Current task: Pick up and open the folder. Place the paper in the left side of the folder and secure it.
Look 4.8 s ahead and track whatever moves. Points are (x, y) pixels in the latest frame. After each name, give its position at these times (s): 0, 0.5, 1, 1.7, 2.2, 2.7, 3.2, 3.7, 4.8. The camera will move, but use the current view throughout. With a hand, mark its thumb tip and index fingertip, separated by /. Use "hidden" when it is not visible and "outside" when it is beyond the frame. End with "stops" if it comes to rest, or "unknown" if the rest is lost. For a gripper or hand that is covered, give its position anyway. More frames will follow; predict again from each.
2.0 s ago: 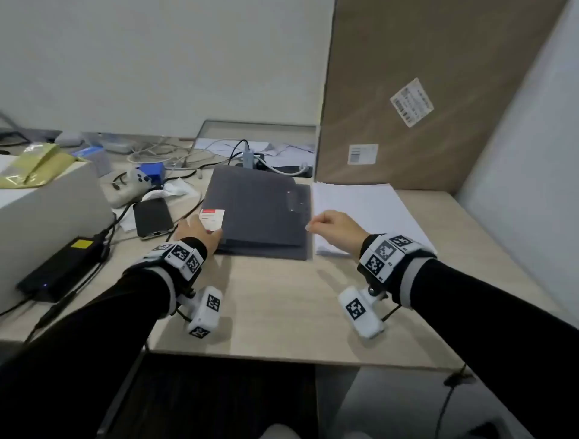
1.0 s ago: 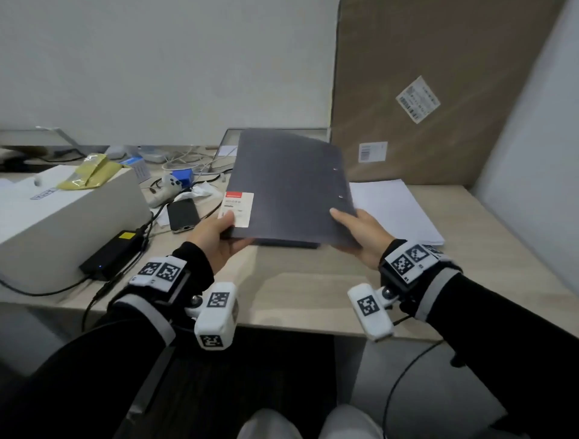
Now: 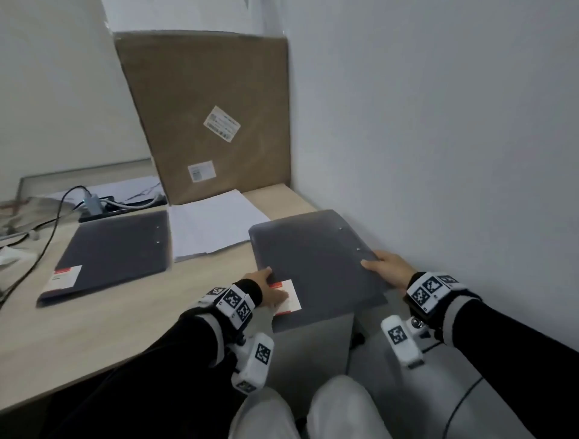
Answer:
gray plastic folder: (317, 265) (302, 261) (221, 295) (264, 299) (263, 308) (274, 317) (272, 312) (274, 317) (276, 318)
left hand: (289, 293)/(267, 267) (262, 175)/(277, 203) (131, 299)/(148, 300) (133, 356)/(122, 314) (139, 351)/(138, 321) (138, 311)/(133, 310) (230, 271)/(227, 261) (258, 290)/(253, 264) (257, 285)/(253, 263)
right hand: (362, 263)/(357, 259) (294, 194)/(279, 182) (203, 266)/(199, 259) (208, 331)/(206, 287) (209, 336)/(206, 290) (215, 325)/(218, 283) (271, 306)/(279, 271) (270, 266)/(277, 237) (323, 229)/(322, 231)

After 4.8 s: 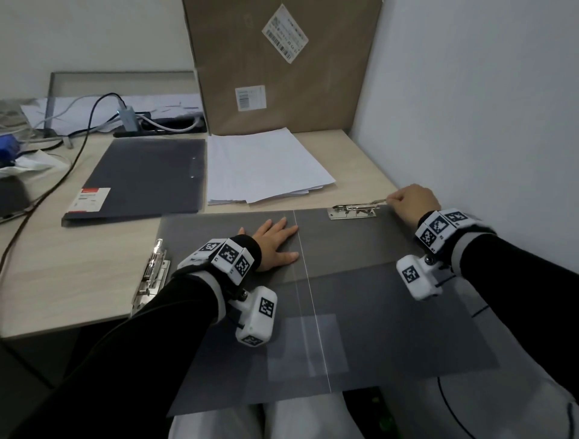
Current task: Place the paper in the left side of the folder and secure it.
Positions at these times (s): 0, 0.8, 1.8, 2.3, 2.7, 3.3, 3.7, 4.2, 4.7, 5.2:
gray plastic folder: (312, 294) (309, 275) (309, 275) (309, 275) (309, 275) (309, 275) (309, 275) (315, 257) (314, 259) (307, 262)
sheaf of white paper: (262, 166) (266, 157) (262, 140) (262, 130) (251, 140) (241, 156) (242, 174) (222, 261) (220, 265) (212, 281)
left hand: (298, 254)/(297, 226) (241, 174)/(239, 169) (229, 157)/(226, 153) (227, 177)/(223, 159) (229, 178)/(220, 175) (224, 200)/(218, 191) (199, 197)/(198, 197) (142, 271)/(145, 260) (141, 291)/(145, 273) (141, 291)/(152, 279)
right hand: (391, 200)/(387, 202) (329, 175)/(331, 167) (304, 178)/(308, 185) (307, 153)/(299, 140) (284, 169)/(283, 169) (273, 195)/(277, 187) (282, 192)/(284, 191) (265, 265)/(284, 259) (263, 275)/(283, 268) (257, 288)/(278, 277)

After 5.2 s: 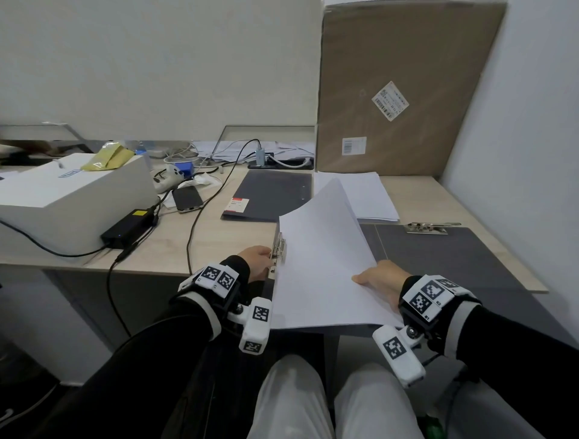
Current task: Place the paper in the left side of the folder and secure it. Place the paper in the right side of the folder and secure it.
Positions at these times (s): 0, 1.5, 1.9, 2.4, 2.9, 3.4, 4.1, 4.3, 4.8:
sheaf of white paper: (324, 262) (331, 278) (331, 281) (326, 282) (329, 282) (330, 281) (321, 298) stops
sheaf of white paper: (364, 196) (364, 196) (364, 196) (364, 196) (364, 196) (364, 196) (359, 165) (364, 161) (369, 160)
left hand: (272, 264)/(276, 260) (293, 278)/(291, 258) (295, 269)/(290, 249) (281, 241)/(278, 245) (277, 278)/(276, 249) (277, 279)/(276, 249) (323, 202)/(316, 202) (325, 202)/(320, 205) (330, 193)/(320, 197)
right hand: (352, 281)/(367, 280) (335, 266)/(351, 231) (310, 297)/(319, 248) (309, 295)/(318, 247) (310, 298)/(318, 248) (310, 290)/(319, 248) (387, 210)/(392, 210) (379, 211)/(382, 215) (373, 208)/(379, 211)

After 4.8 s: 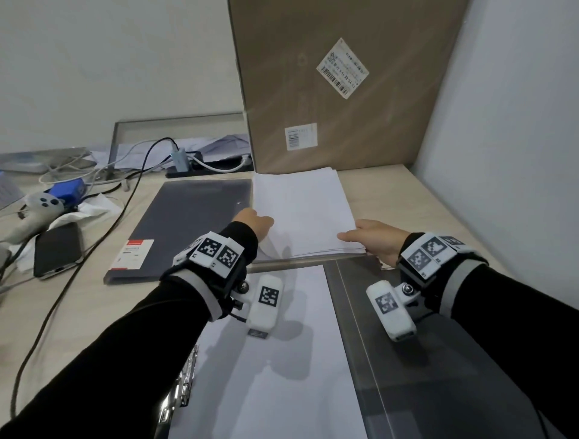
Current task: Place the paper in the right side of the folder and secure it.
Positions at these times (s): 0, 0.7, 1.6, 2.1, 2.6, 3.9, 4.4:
sheaf of white paper: (303, 212) (302, 204) (254, 257) (271, 276) (270, 259) (361, 297) (462, 409)
left hand: (268, 221)/(258, 224) (259, 216)/(258, 216) (203, 242)/(204, 234) (219, 245)/(224, 216) (229, 239)/(224, 222) (281, 293)/(291, 290) (344, 359)/(330, 343)
right hand: (333, 235)/(343, 231) (335, 227)/(349, 229) (338, 264)/(333, 236) (334, 260)/(336, 234) (327, 250)/(327, 229) (414, 313)/(412, 295) (531, 390)/(541, 404)

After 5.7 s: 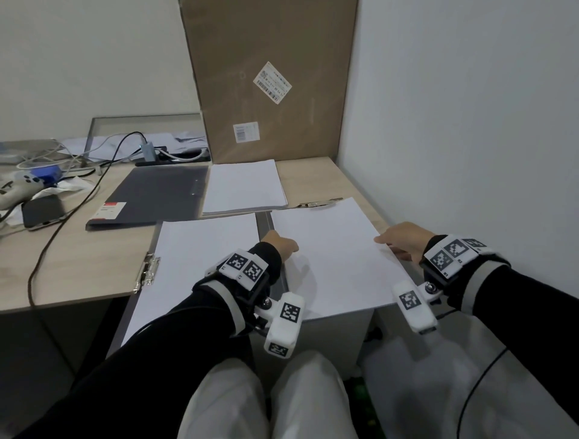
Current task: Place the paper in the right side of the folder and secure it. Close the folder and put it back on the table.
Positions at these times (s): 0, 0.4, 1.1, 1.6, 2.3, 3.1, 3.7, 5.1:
gray plastic folder: (276, 267) (276, 267) (276, 267) (276, 267) (276, 267) (276, 267) (276, 267) (231, 282)
sheaf of white paper: (197, 267) (197, 267) (197, 267) (197, 267) (197, 267) (197, 267) (197, 267) (227, 267)
sheaf of white paper: (335, 253) (334, 256) (337, 256) (330, 258) (334, 277) (330, 277) (332, 269) (337, 290)
left hand: (292, 249)/(278, 245) (324, 301)/(297, 245) (323, 327)/(312, 253) (314, 242)/(295, 216) (336, 199)/(337, 193) (286, 206)/(291, 211) (286, 205)/(286, 201) (151, 177)/(171, 187)
right hand: (376, 244)/(382, 242) (384, 247)/(392, 239) (384, 252)/(393, 241) (354, 231)/(367, 211) (329, 233)/(348, 220) (330, 235)/(349, 222) (327, 232)/(349, 222) (189, 167)/(191, 193)

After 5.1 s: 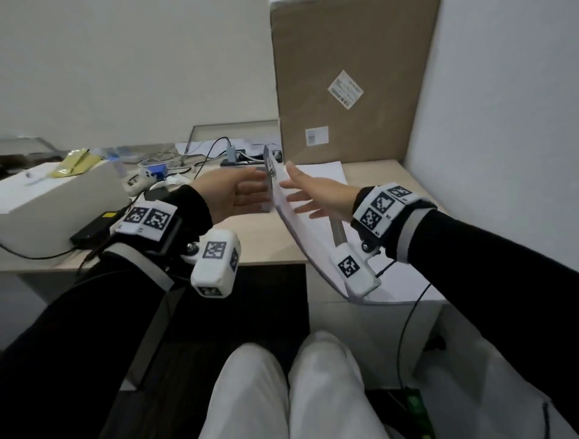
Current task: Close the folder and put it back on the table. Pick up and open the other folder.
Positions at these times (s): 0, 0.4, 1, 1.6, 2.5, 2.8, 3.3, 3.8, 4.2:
gray plastic folder: (317, 253) (389, 222) (409, 248) (406, 206) (389, 180) (384, 178) (380, 176) stops
sheaf of white paper: (398, 276) (398, 276) (430, 298) hidden hidden hidden hidden hidden hidden
left hand: (258, 168)/(271, 177) (373, 164)/(383, 167) (374, 269)/(371, 278) (365, 229)/(373, 230) (380, 199)/(362, 192) (371, 195)/(368, 192) (315, 178)/(326, 176) (208, 202)/(199, 197) (207, 196)/(194, 203)
right hand: (288, 161)/(281, 184) (406, 166)/(397, 174) (490, 250)/(484, 257) (473, 220)/(474, 218) (399, 203)/(409, 198) (392, 202)/(401, 195) (369, 172)/(375, 168) (268, 194)/(272, 184) (248, 215)/(257, 202)

